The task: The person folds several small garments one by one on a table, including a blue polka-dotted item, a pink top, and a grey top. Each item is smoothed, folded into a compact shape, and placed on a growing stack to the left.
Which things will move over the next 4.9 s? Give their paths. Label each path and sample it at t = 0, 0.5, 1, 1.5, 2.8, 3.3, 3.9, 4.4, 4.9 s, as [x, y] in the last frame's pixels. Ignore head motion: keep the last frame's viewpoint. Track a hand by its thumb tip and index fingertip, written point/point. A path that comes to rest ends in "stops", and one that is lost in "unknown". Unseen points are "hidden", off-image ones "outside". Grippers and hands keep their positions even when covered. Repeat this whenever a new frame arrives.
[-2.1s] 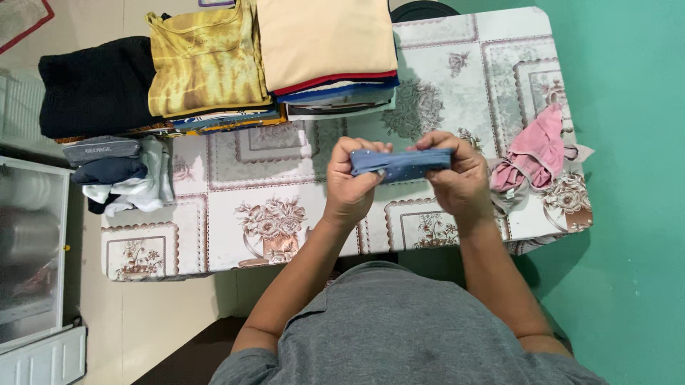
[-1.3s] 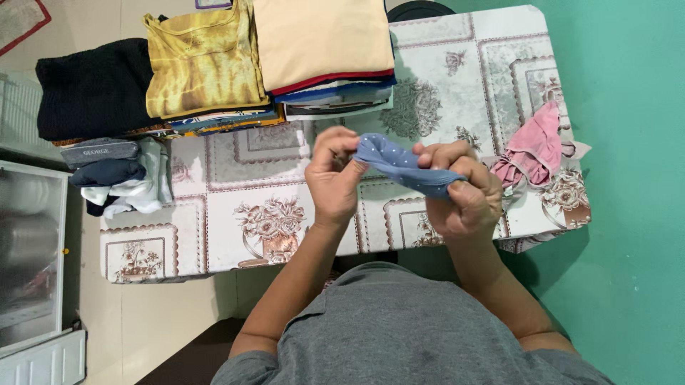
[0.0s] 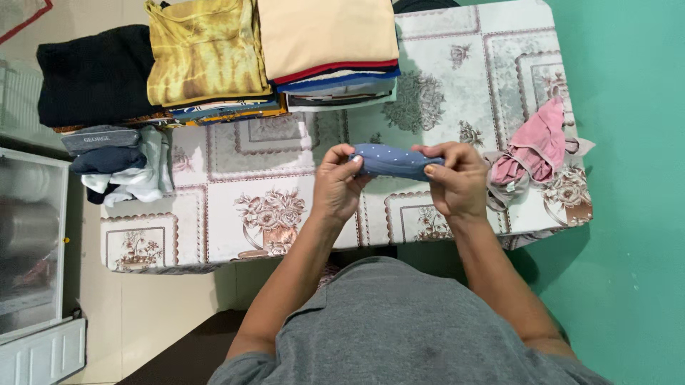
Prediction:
blue polka-dot garment: [396, 163] [386, 173] [371, 174] [359, 165] [376, 159] [368, 166] [363, 166] [342, 172] [359, 171]
left hand: [359, 157]/[351, 148] [367, 171]/[362, 166] [358, 178]/[351, 179] [362, 196]/[356, 170] [374, 198]/[366, 168] [383, 171]/[383, 169] [360, 199]/[350, 176] [349, 193]/[340, 178] [356, 173]/[344, 166]
right hand: [428, 164]/[446, 161] [406, 177]/[402, 170] [393, 174]/[385, 171] [355, 196]/[363, 169] [399, 181]/[413, 158] [390, 183]/[394, 187] [369, 201]/[386, 170] [362, 190]/[366, 162] [377, 188]/[382, 173]

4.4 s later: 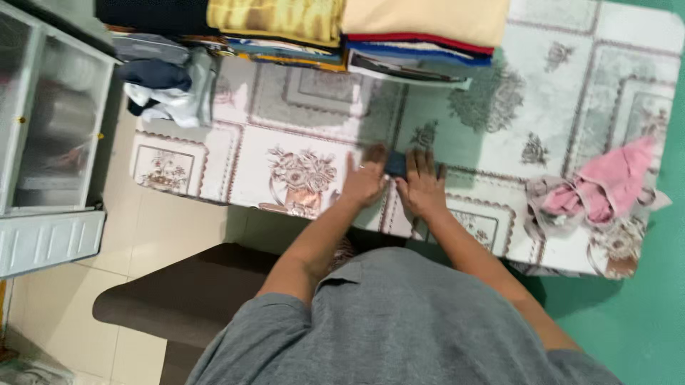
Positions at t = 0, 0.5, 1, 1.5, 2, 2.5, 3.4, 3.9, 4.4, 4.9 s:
blue polka-dot garment: [396, 165] [412, 171] [383, 158] [234, 121] [114, 60] [121, 60] [152, 60] stops
pink underwear: [601, 188] [601, 188] [601, 188] [601, 188] hidden hidden [603, 169] [543, 173] [447, 163] [437, 164]
left hand: [384, 181]/[378, 163] [399, 164]/[388, 153] [359, 155]/[359, 152] [243, 131]/[235, 120] [133, 63]/[124, 60] [162, 71]/[134, 44] [478, 195]/[483, 179] [488, 193]/[494, 177] [452, 158]/[459, 165] [353, 140]/[369, 131]
right hand: [399, 183]/[412, 155] [417, 186]/[427, 171] [406, 153]/[402, 151] [289, 123]/[287, 122] [191, 66]/[194, 62] [203, 70]/[206, 69] [577, 182]/[586, 176] [588, 194]/[588, 198] [480, 167]/[469, 164] [510, 169]/[489, 165]

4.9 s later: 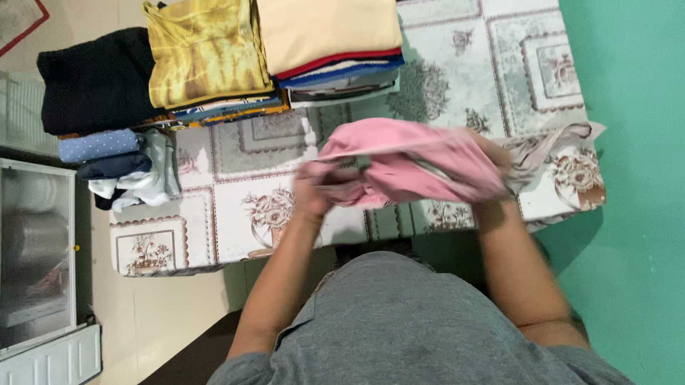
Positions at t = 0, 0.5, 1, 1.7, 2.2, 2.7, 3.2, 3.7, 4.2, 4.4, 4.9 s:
pink underwear: [401, 158] [414, 143] [426, 178] [442, 141] [429, 109] [432, 132] [449, 121] [422, 141] [391, 151] [391, 171] [397, 175]
left hand: [318, 161]/[331, 148] [349, 171]/[348, 172] [359, 220]/[358, 205] [351, 199]/[342, 189] [349, 145]/[359, 136] [351, 162]/[357, 163] [350, 159]/[357, 137] [318, 144]/[327, 135] [335, 201]/[338, 199] [341, 224]/[343, 218] [396, 193]/[389, 169]
right hand: [456, 142]/[439, 145] [482, 158]/[489, 151] [500, 159]/[490, 151] [591, 107]/[598, 96] [532, 89]/[535, 79] [531, 154]/[529, 152] [566, 92]/[564, 80] [519, 81]/[520, 74] [469, 178]/[471, 167] [457, 195]/[460, 191] [407, 139]/[408, 122]

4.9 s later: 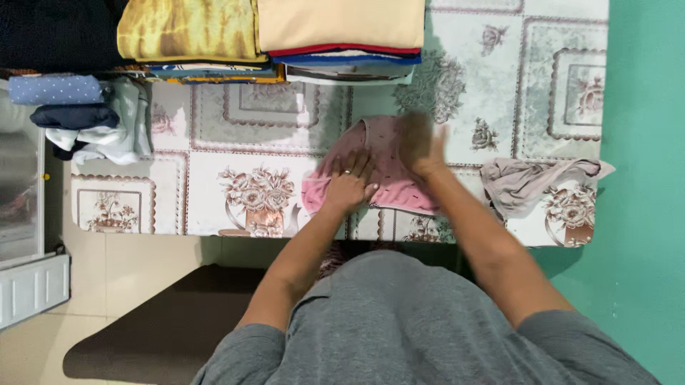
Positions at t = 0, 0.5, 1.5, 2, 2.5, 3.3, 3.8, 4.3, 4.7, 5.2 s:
pink underwear: [380, 166] [375, 159] [378, 153] [378, 155] [377, 155] [382, 150] stops
left hand: [376, 186]/[372, 158] [321, 204]/[326, 192] [308, 180]/[302, 179] [333, 187]/[340, 177] [336, 186]/[340, 182] [341, 182]/[343, 172] [323, 171]/[330, 169] [343, 171]/[354, 163] [349, 173]/[354, 165] [348, 154]/[369, 142]
right hand: [396, 132]/[400, 112] [426, 213]/[427, 198] [446, 171]/[448, 166] [418, 191]/[416, 182] [424, 182]/[425, 179] [418, 188]/[421, 173] [434, 167]/[435, 165] [419, 172]/[418, 170] [428, 176]/[422, 167] [422, 157]/[419, 154]

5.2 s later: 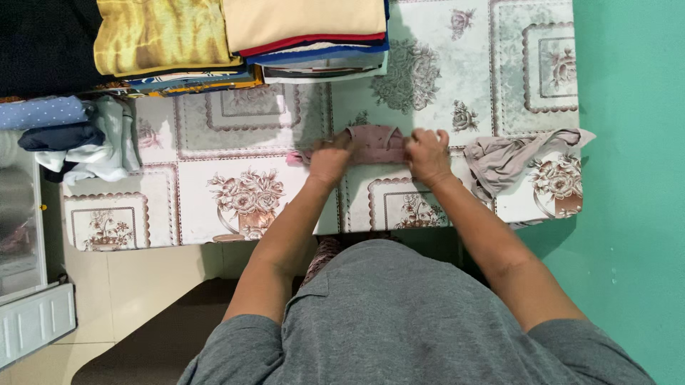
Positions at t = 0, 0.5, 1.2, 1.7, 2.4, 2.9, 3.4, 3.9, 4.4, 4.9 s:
pink underwear: [374, 147] [372, 147] [378, 148] [392, 148] [394, 167] [409, 165] [406, 156] [406, 152] [405, 160] [373, 167]
left hand: [337, 156]/[356, 143] [340, 161]/[349, 155] [364, 151]/[362, 127] [382, 151]/[379, 137] [398, 168]/[415, 152] [409, 165]/[423, 149] [381, 172]/[362, 129] [382, 149]/[377, 129] [384, 160]/[384, 128] [327, 129]/[356, 139]
right hand: [409, 152]/[406, 149] [406, 152]/[402, 146] [398, 142]/[403, 140] [416, 142]/[418, 137] [406, 166]/[408, 148] [409, 169]/[410, 151] [411, 157]/[422, 145] [418, 159]/[428, 143] [426, 172]/[432, 146] [371, 191]/[387, 166]

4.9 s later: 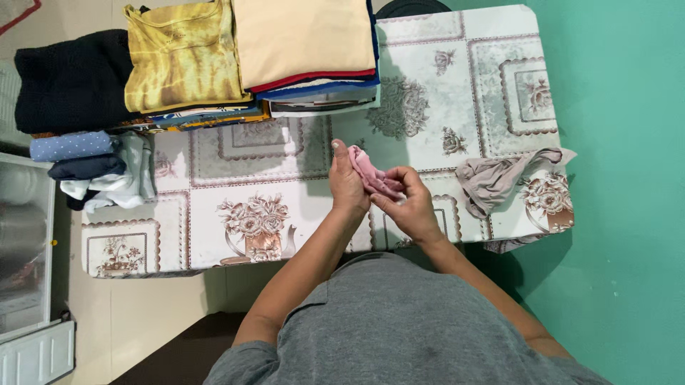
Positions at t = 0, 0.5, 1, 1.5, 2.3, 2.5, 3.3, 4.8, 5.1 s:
pink underwear: [372, 175] [380, 167] [376, 154] [401, 191] [401, 154] [405, 157] [396, 155] [383, 155] [394, 152]
left hand: [331, 143]/[356, 152] [355, 144]/[359, 142] [347, 136]/[370, 126] [402, 179]/[394, 168] [386, 164]/[367, 128] [392, 170]/[388, 142] [399, 168]/[384, 160] [351, 152]/[350, 142] [364, 160]/[373, 154]
right hand: [372, 196]/[385, 174] [393, 151]/[387, 158] [386, 166]/[382, 165] [408, 159]/[385, 153] [414, 162]/[426, 142] [408, 164]/[418, 149] [432, 150]/[421, 140] [405, 157]/[421, 140] [428, 142]/[420, 130]

